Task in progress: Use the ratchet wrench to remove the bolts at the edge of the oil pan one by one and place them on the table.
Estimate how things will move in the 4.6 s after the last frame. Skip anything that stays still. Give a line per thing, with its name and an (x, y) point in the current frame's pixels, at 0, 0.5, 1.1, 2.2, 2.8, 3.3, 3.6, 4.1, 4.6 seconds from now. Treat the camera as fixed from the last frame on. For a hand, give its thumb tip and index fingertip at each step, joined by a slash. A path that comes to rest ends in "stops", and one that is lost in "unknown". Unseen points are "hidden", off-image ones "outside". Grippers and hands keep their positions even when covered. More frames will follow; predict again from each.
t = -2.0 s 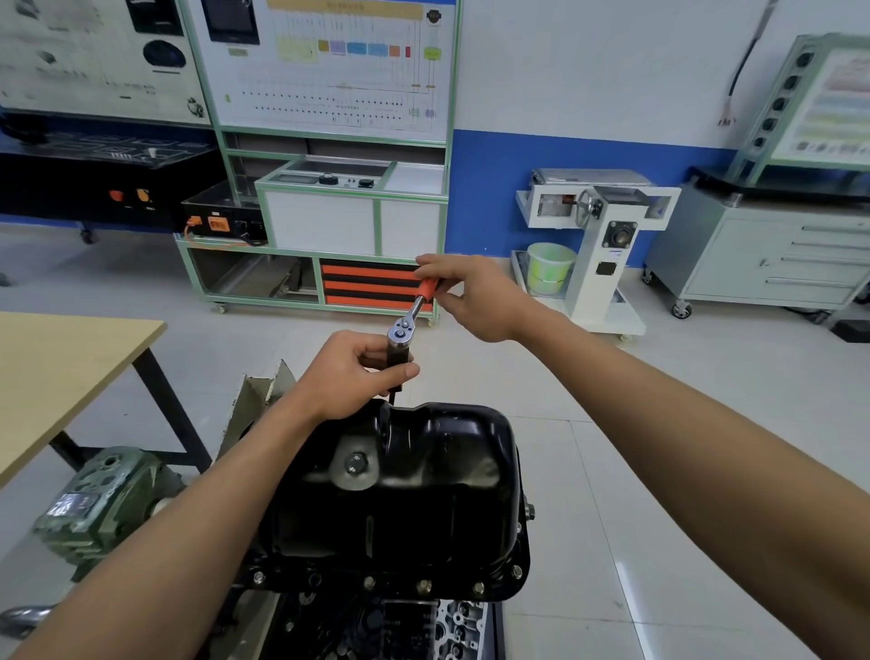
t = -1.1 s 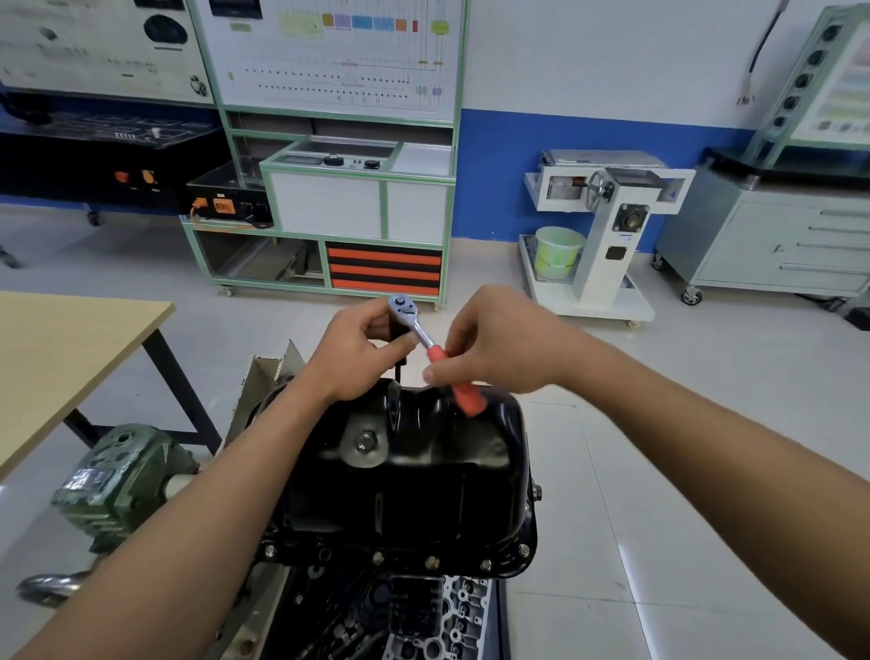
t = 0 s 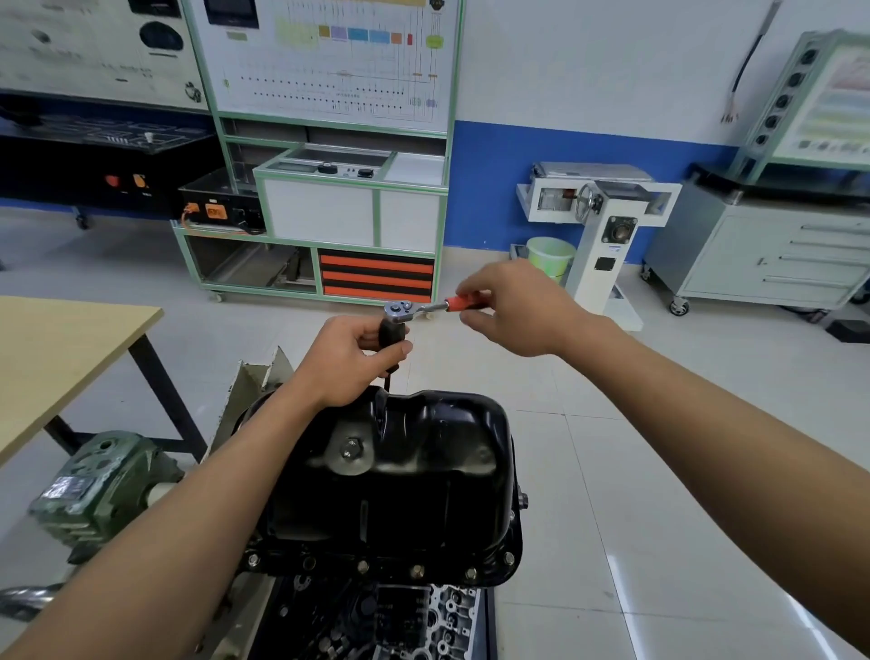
red-handled ratchet wrench with socket extension: (406, 312) (391, 333) (396, 322) (398, 340) (400, 328) (399, 322) (405, 318) (398, 347) (397, 335)
left hand: (404, 348)/(407, 339) (399, 348)/(408, 325) (399, 349)/(394, 357) (415, 358)/(410, 359) (405, 351)/(396, 360) (415, 359)/(401, 368) (414, 355)/(401, 361) stops
right hand: (462, 309)/(460, 304) (375, 385)/(417, 404) (458, 322)/(449, 318) (388, 391)/(440, 403) (444, 341)/(455, 346) (438, 295)/(391, 268) (455, 312)/(443, 297) (392, 432)/(413, 416) (456, 383)/(450, 359)

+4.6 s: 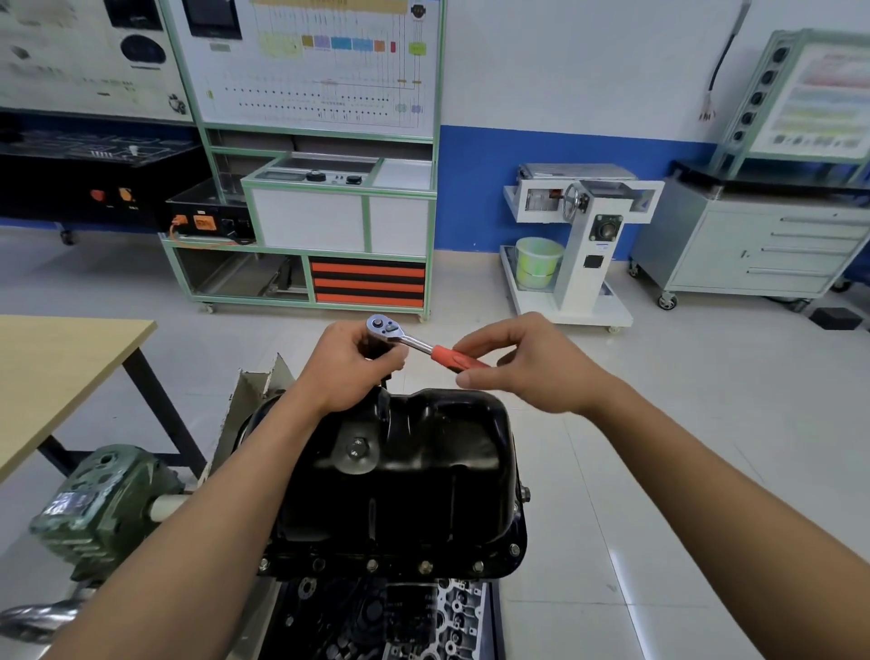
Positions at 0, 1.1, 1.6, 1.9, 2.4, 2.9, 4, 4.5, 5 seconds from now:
left hand: (398, 350)/(399, 356) (403, 341)/(406, 354) (406, 348)/(408, 361) (397, 344)/(401, 355) (409, 352)/(401, 365) (408, 346)/(399, 358) (414, 355)/(416, 350) (411, 350)/(410, 342) (414, 354)/(415, 352)
right hand: (457, 379)/(450, 357) (462, 366)/(493, 365) (425, 428)/(471, 412) (465, 377)/(485, 362) (449, 276)/(448, 268) (478, 315)/(495, 319) (462, 405)/(490, 399) (464, 295)/(439, 296) (407, 410)/(466, 409)

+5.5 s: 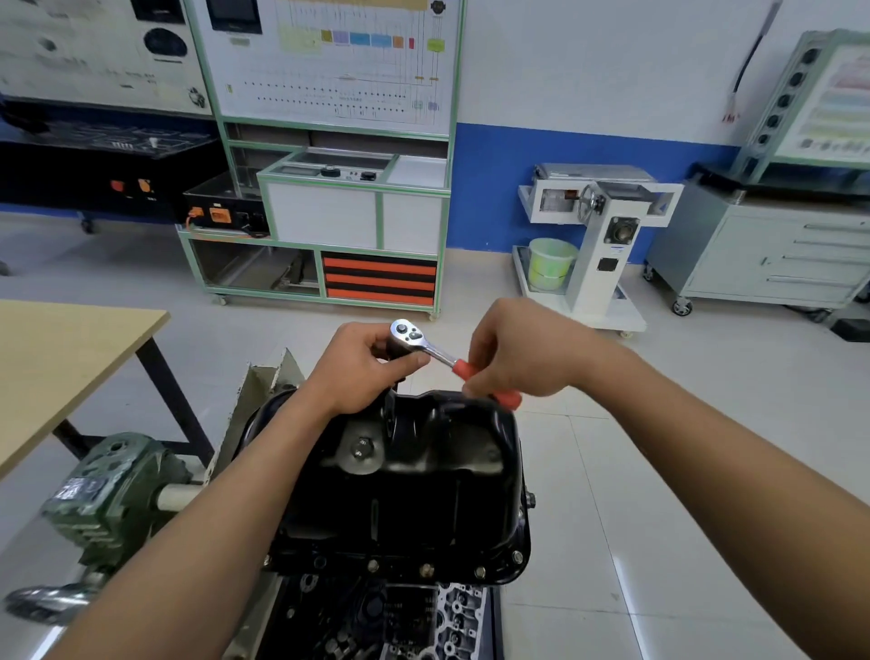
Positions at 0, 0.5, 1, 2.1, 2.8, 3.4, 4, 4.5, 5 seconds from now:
red-handled ratchet wrench with socket extension: (420, 344) (411, 322) (420, 336) (411, 336) (416, 363) (409, 345) (409, 342) (413, 364) (403, 339)
left hand: (428, 353)/(428, 351) (426, 361)/(414, 358) (427, 357)/(428, 351) (423, 373)/(423, 358) (426, 372)/(414, 375) (424, 374)/(422, 359) (425, 376)/(421, 357) (417, 369)/(411, 367) (423, 373)/(418, 363)
right hand: (455, 390)/(475, 383) (454, 310)/(412, 277) (412, 354)/(417, 323) (435, 336)/(387, 333) (392, 345)/(436, 334) (421, 338)/(381, 335) (430, 337)/(385, 338) (382, 331)/(427, 331) (422, 334)/(403, 339)

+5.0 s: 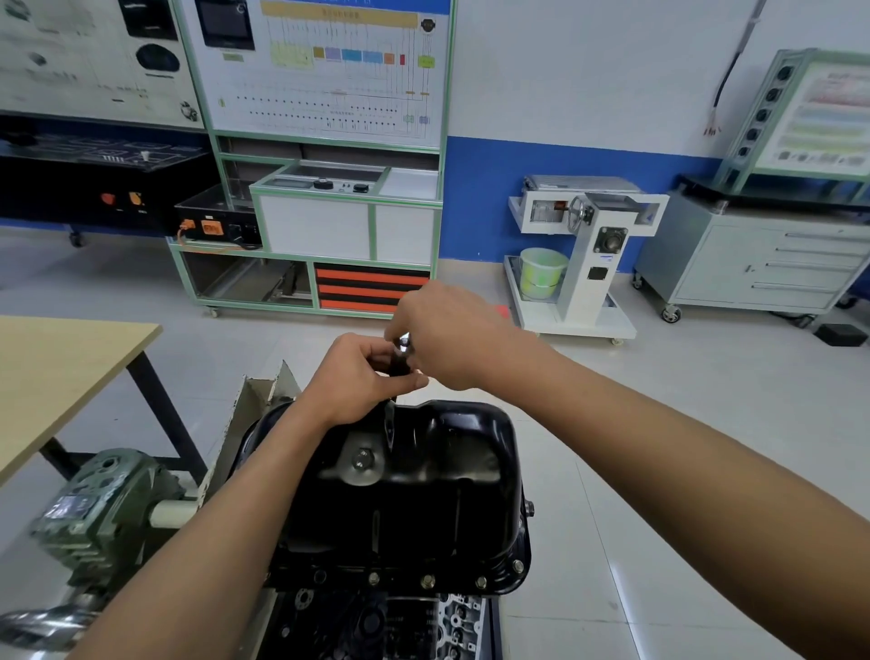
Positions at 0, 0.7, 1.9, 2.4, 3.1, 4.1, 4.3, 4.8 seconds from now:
red-handled ratchet wrench with socket extension: (402, 350) (405, 343) (410, 353) (412, 353) (419, 330) (424, 338) (421, 326) (432, 350)
left hand: (422, 383)/(417, 373) (415, 374)/(414, 360) (419, 388)/(417, 371) (415, 381)/(400, 373) (371, 410)/(394, 423) (384, 409)/(387, 416) stops
right hand: (421, 345)/(403, 350) (418, 345)/(385, 340) (429, 355)/(385, 368) (394, 359)/(428, 376) (446, 327)/(408, 331) (424, 344)/(440, 338) (404, 329)/(437, 342) (450, 335)/(419, 335)

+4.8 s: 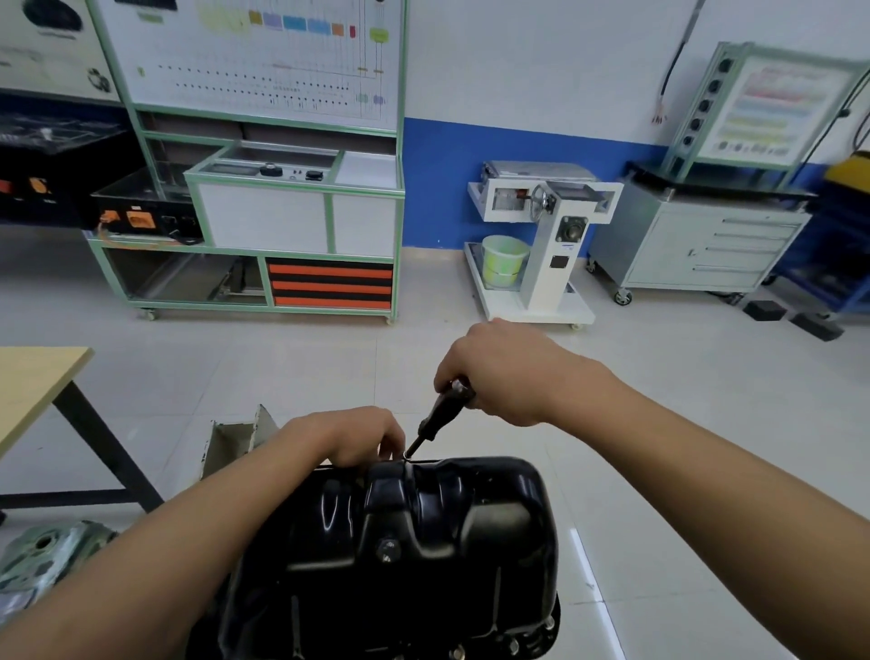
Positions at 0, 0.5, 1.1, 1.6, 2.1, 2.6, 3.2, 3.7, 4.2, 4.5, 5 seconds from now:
red-handled ratchet wrench with socket extension: (450, 401) (467, 385) (524, 363) (503, 384) (508, 381) (263, 341) outside outside outside (316, 330) (440, 364)
small metal bolt: hidden hidden hidden hidden (395, 438) (104, 432) outside outside hidden hidden hidden
left hand: (378, 455)/(388, 463) (381, 460)/(383, 464) (396, 465)/(399, 465) (400, 464)/(398, 464) (400, 444)/(390, 441) (103, 449)/(96, 439) outside outside outside (317, 364)/(315, 352) (442, 401)/(435, 383)
right hand: (470, 384)/(433, 383) (497, 370)/(456, 375) (568, 356)/(523, 355) (542, 377)/(497, 370) (551, 371)/(511, 372) (317, 332)/(255, 322) outside outside (31, 363)/outside (337, 328)/(297, 316) (428, 361)/(452, 372)

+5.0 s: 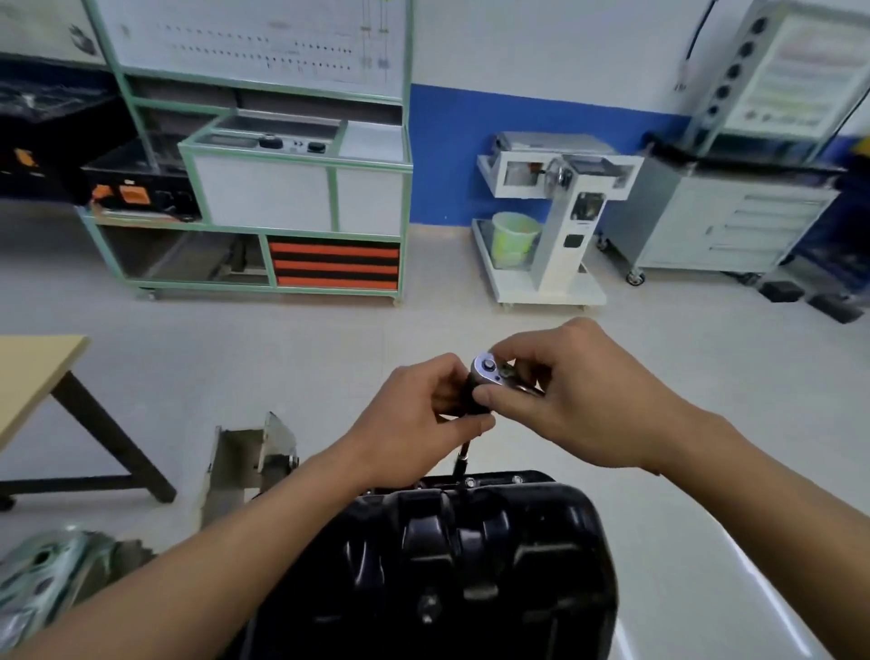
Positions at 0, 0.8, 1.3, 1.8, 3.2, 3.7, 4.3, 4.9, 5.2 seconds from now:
red-handled ratchet wrench with socket extension: (483, 381) (523, 424) (505, 432) (503, 409) (516, 395) (534, 424) (525, 406) (523, 401) (542, 425)
left hand: (481, 420)/(472, 399) (506, 453)/(491, 441) (521, 460)/(523, 457) (513, 446)/(512, 438) (519, 436)/(521, 430) (520, 429)/(514, 433) (523, 447)/(532, 435) (522, 444)/(520, 441) (527, 436)/(511, 441)
right hand: (474, 385)/(502, 397) (509, 436)/(544, 441) (539, 426)/(501, 434) (538, 414)/(522, 404) (580, 409)/(546, 342) (565, 502)/(610, 520) (593, 395)/(562, 402) (591, 414)/(573, 374) (591, 512)/(585, 496)

